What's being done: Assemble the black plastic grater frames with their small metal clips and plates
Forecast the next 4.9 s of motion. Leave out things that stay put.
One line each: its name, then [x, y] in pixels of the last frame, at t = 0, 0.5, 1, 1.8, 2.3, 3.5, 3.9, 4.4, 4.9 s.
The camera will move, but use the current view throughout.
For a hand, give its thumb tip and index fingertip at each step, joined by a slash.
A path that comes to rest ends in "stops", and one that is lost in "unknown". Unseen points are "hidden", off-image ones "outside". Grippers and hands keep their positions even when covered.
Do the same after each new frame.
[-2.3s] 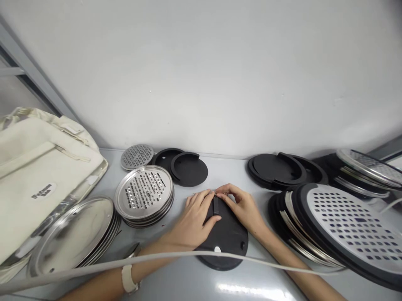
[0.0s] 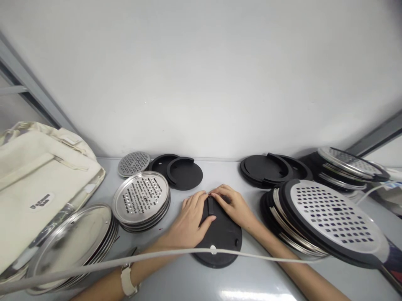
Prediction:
right hand: [215, 193]/[209, 197] [216, 193]/[213, 199] [216, 193]/[214, 199] [215, 194]/[216, 199] [216, 192]/[216, 198] [217, 193]/[215, 197] [216, 194]/[215, 197] [218, 191]/[215, 197] [218, 193]/[217, 195]

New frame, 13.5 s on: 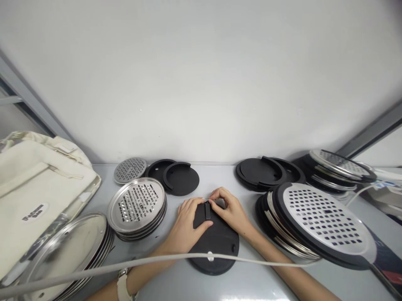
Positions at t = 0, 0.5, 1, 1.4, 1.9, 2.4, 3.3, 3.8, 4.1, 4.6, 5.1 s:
right hand: [212, 200]/[213, 202] [212, 201]/[208, 201] [212, 198]/[209, 203] [212, 198]/[205, 199] [213, 196]/[206, 198] [211, 196]/[206, 199] [211, 199]/[210, 204] [211, 198]/[213, 205] stops

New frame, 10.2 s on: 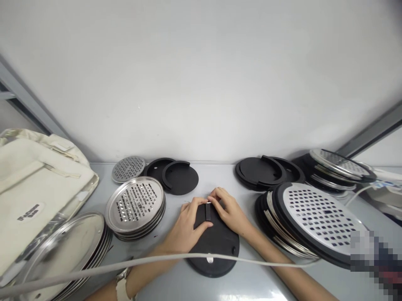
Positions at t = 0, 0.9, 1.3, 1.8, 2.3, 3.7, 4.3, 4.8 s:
left hand: [210, 222]/[208, 203] [205, 203]/[207, 204] [208, 201]/[209, 204] [204, 201]/[206, 206] stops

